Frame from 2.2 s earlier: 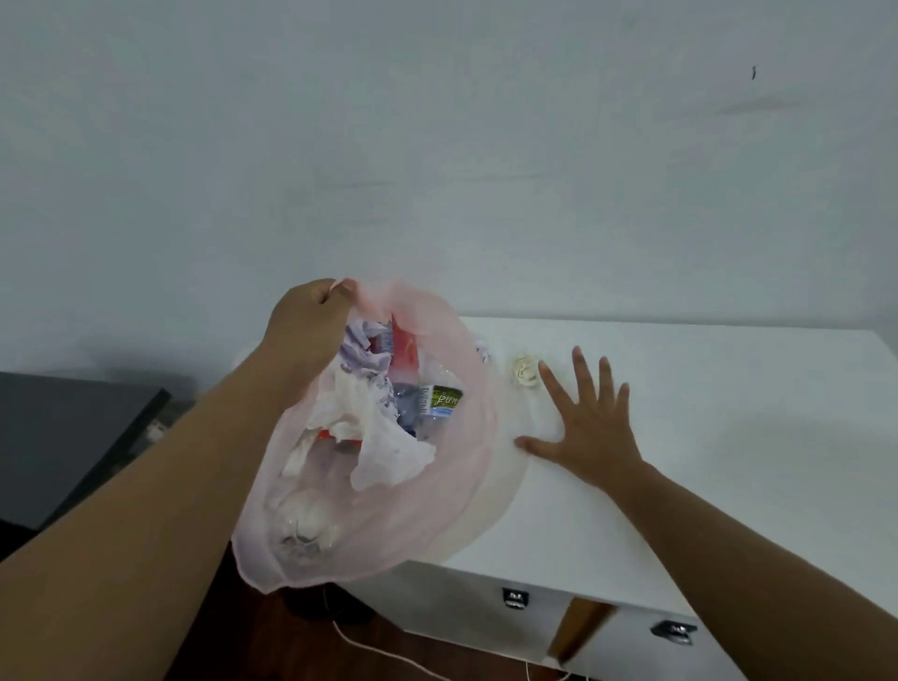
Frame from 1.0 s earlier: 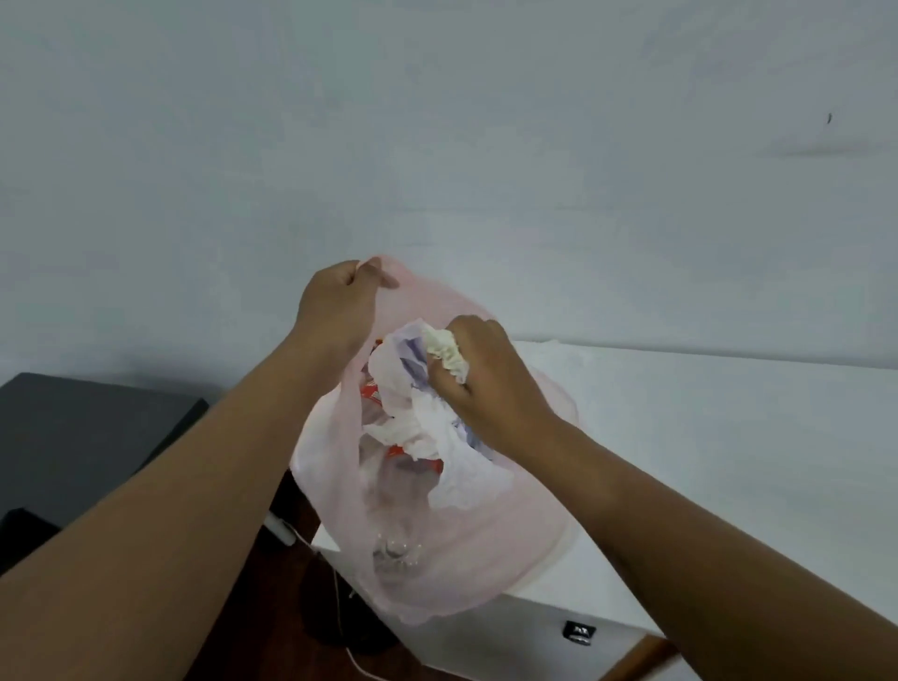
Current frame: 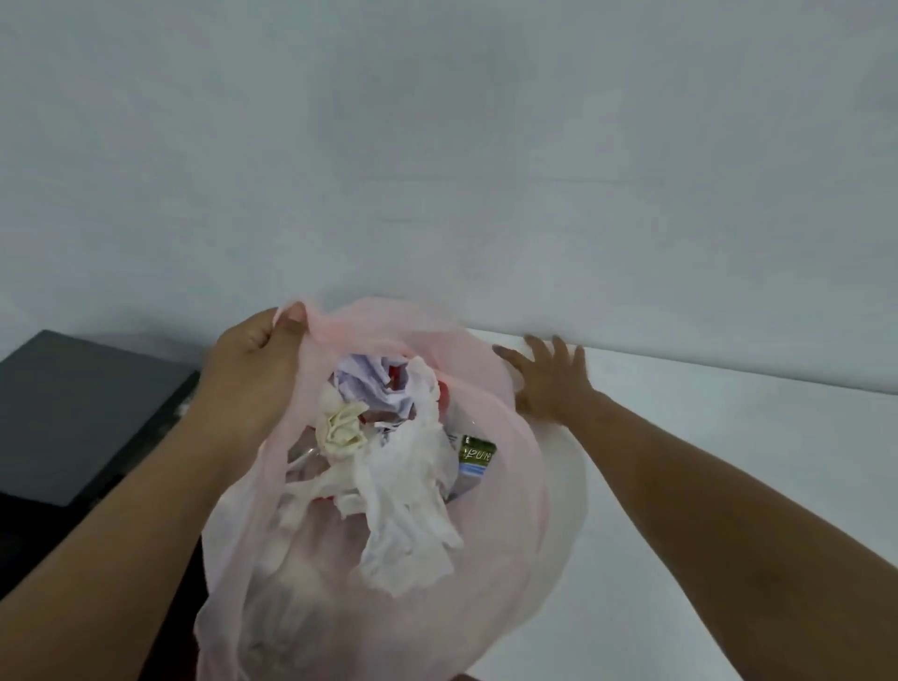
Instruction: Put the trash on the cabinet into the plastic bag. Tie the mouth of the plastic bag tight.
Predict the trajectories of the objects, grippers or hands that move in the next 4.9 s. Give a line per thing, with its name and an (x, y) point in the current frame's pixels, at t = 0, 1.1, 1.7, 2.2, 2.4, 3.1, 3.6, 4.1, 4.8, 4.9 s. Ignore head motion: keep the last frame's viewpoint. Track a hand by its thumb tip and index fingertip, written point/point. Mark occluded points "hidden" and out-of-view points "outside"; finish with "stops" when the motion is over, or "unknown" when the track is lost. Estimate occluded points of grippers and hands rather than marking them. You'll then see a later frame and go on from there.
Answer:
pink plastic bag: (376, 498) (388, 511) (332, 498) (360, 493) (386, 425) (745, 473) (721, 479) (636, 308) (637, 400) (644, 411)
small crumpled white paper: hidden (581, 408) (289, 482) hidden hidden hidden hidden hidden hidden hidden
left hand: (292, 299)/(322, 335) (325, 291)/(347, 329) (253, 259)/(282, 289) (237, 390)/(242, 422) (189, 304)/(215, 299) (494, 223)/(479, 225) (642, 384)/(603, 286) (416, 136)/(457, 131) (441, 255)/(487, 251) (450, 241)/(515, 251)
right hand: (496, 395)/(502, 346) (572, 404)/(596, 423) (410, 418)/(466, 323) (580, 390)/(556, 388) (695, 313)/(639, 315) outside outside outside outside/(832, 284) (849, 296)/(815, 295)

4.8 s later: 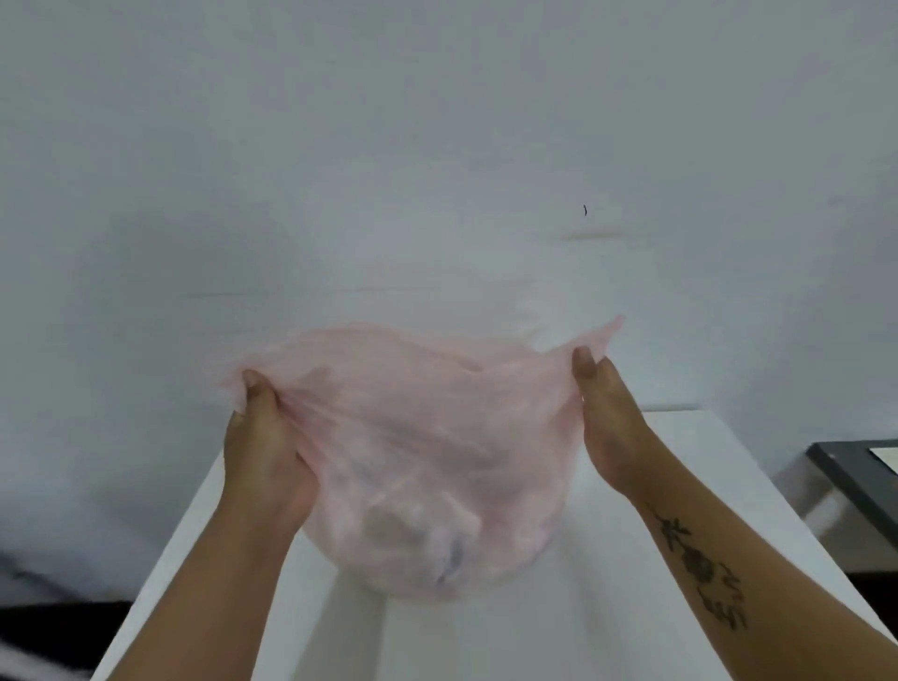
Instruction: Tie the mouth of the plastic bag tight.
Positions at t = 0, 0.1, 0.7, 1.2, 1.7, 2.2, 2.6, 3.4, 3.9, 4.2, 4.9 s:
pink plastic bag: (435, 456) (440, 464) (420, 440) (399, 451) (431, 467) (439, 462) (449, 469) (408, 492) (401, 505) (406, 504) (418, 500)
left hand: (252, 365)/(298, 355) (254, 354)/(319, 354) (285, 311)/(301, 322) (307, 281)/(326, 317) (343, 293)/(358, 305) (358, 340)/(376, 354) (359, 336)/(382, 331) (312, 302)/(387, 338) (425, 356)/(434, 367) (423, 336)/(399, 362) (404, 310)/(378, 355)
right hand: (570, 338)/(540, 348) (543, 356)/(534, 356) (583, 276)/(558, 283) (556, 298)/(548, 307) (517, 353)/(522, 343) (560, 315)/(522, 329) (568, 306)/(556, 334) (464, 311)/(438, 318) (418, 355)/(420, 358) (419, 332)/(427, 365) (425, 388)/(426, 415)

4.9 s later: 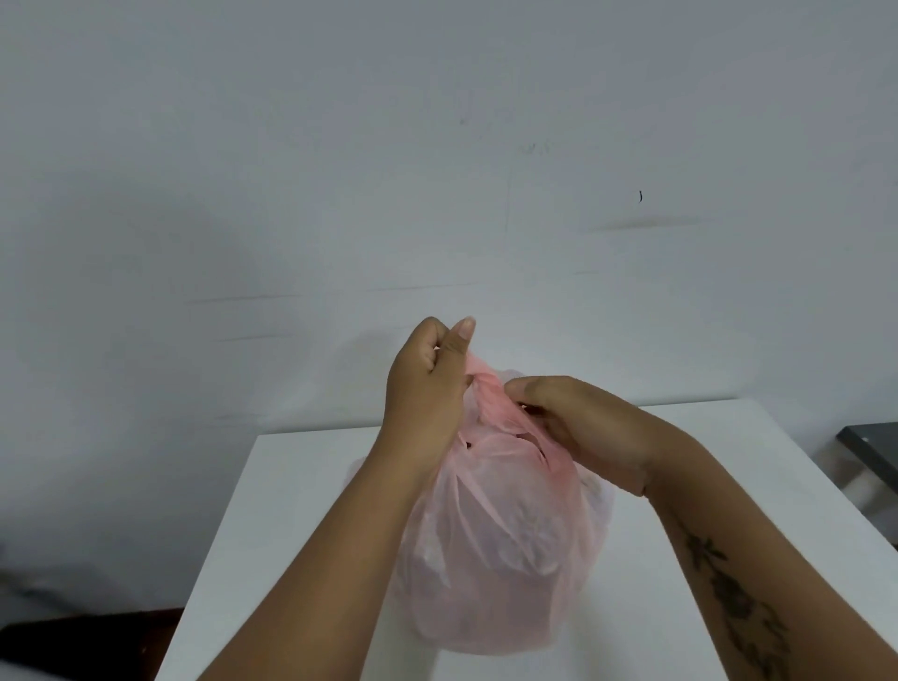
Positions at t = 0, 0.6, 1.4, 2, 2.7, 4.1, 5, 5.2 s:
pink plastic bag: (498, 522) (497, 525) (497, 535) (479, 463) (483, 475) (478, 498) (480, 506) (478, 513)
left hand: (466, 314)/(442, 365) (477, 314)/(464, 364) (502, 354)/(475, 387) (378, 362)/(380, 382) (443, 384)/(474, 396) (395, 392)/(424, 400) (404, 469)/(393, 458) (405, 480)/(387, 466)
right hand: (497, 400)/(490, 427) (507, 390)/(509, 380) (527, 420)/(496, 398) (600, 367)/(576, 390) (563, 446)/(561, 466) (572, 398)/(574, 415) (491, 458)/(511, 472) (482, 463)/(500, 495)

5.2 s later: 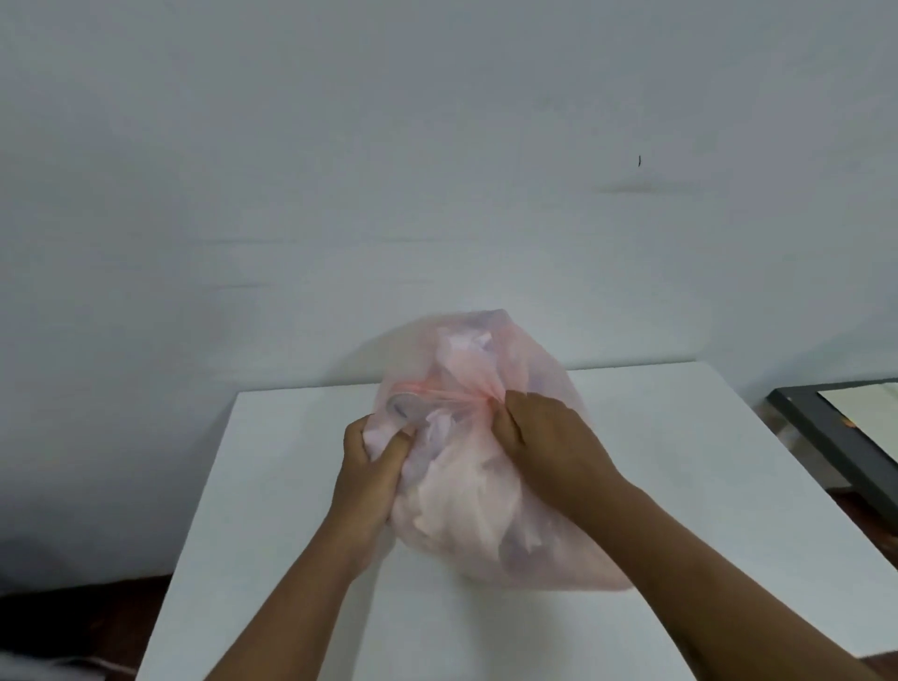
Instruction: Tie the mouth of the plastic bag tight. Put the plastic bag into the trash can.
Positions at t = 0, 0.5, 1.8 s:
pink plastic bag: (487, 452) (244, 520) outside
left hand: (418, 423)/(391, 414) (139, 553)/(92, 565) outside
right hand: (492, 405)/(508, 435) (238, 473)/(263, 488) outside

